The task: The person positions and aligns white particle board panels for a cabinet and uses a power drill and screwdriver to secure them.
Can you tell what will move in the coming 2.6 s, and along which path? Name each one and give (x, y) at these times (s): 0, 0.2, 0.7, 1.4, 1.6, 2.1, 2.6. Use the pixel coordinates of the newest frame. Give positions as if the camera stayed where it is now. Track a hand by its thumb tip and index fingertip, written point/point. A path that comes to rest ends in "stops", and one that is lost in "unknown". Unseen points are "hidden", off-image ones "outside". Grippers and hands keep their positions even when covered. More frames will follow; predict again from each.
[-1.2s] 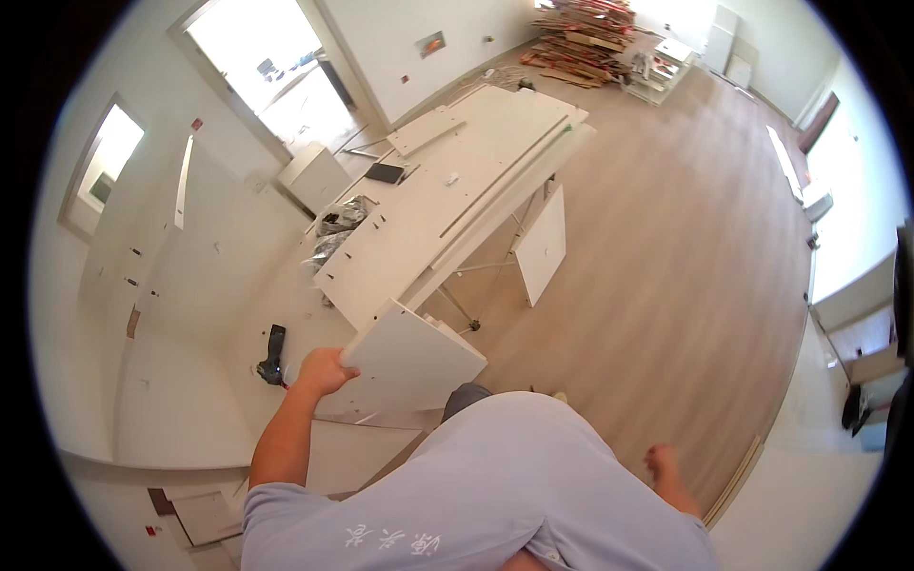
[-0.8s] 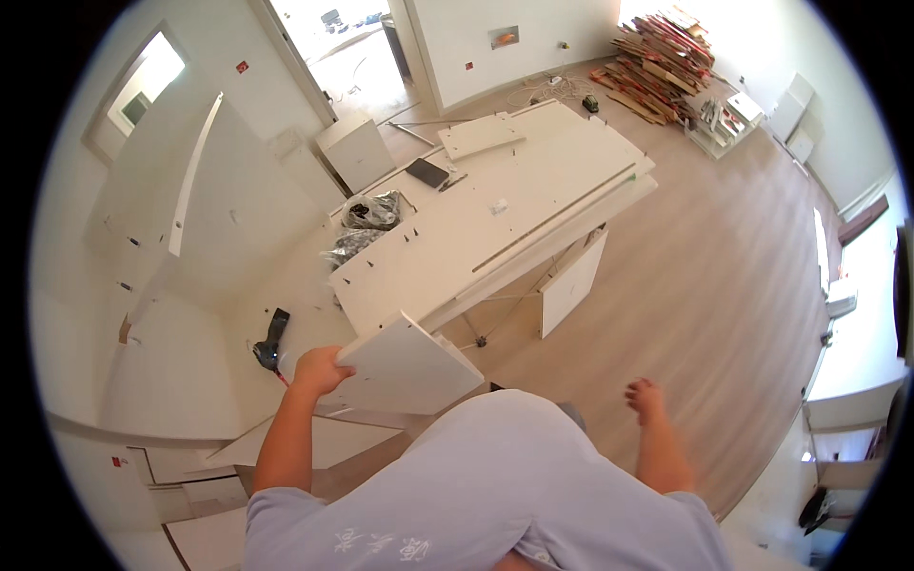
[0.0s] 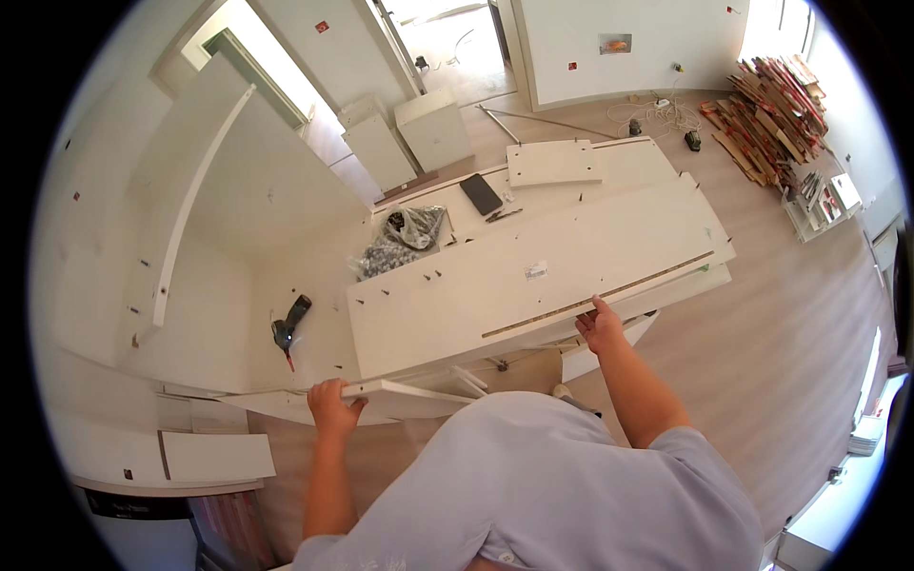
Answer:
small white panel: (393, 397) (386, 406) (388, 420) (371, 416) (386, 396) (392, 379) (324, 425)
long white grooved panel with dowel screws: (536, 280) (539, 277) (532, 277) (535, 248) (584, 217) (675, 263) (677, 261)
left hand: (363, 402)/(347, 387) (367, 419)/(351, 405) (372, 434)/(356, 423) (372, 421)/(356, 409) (370, 392)/(353, 376) (368, 358)/(347, 337) (552, 362)/(518, 266)
right hand: (595, 298)/(588, 303) (590, 296)/(581, 298) (578, 289)/(565, 294) (655, 259)/(638, 250) (723, 250)/(704, 232) (829, 285)/(815, 252) (769, 246)/(741, 206)

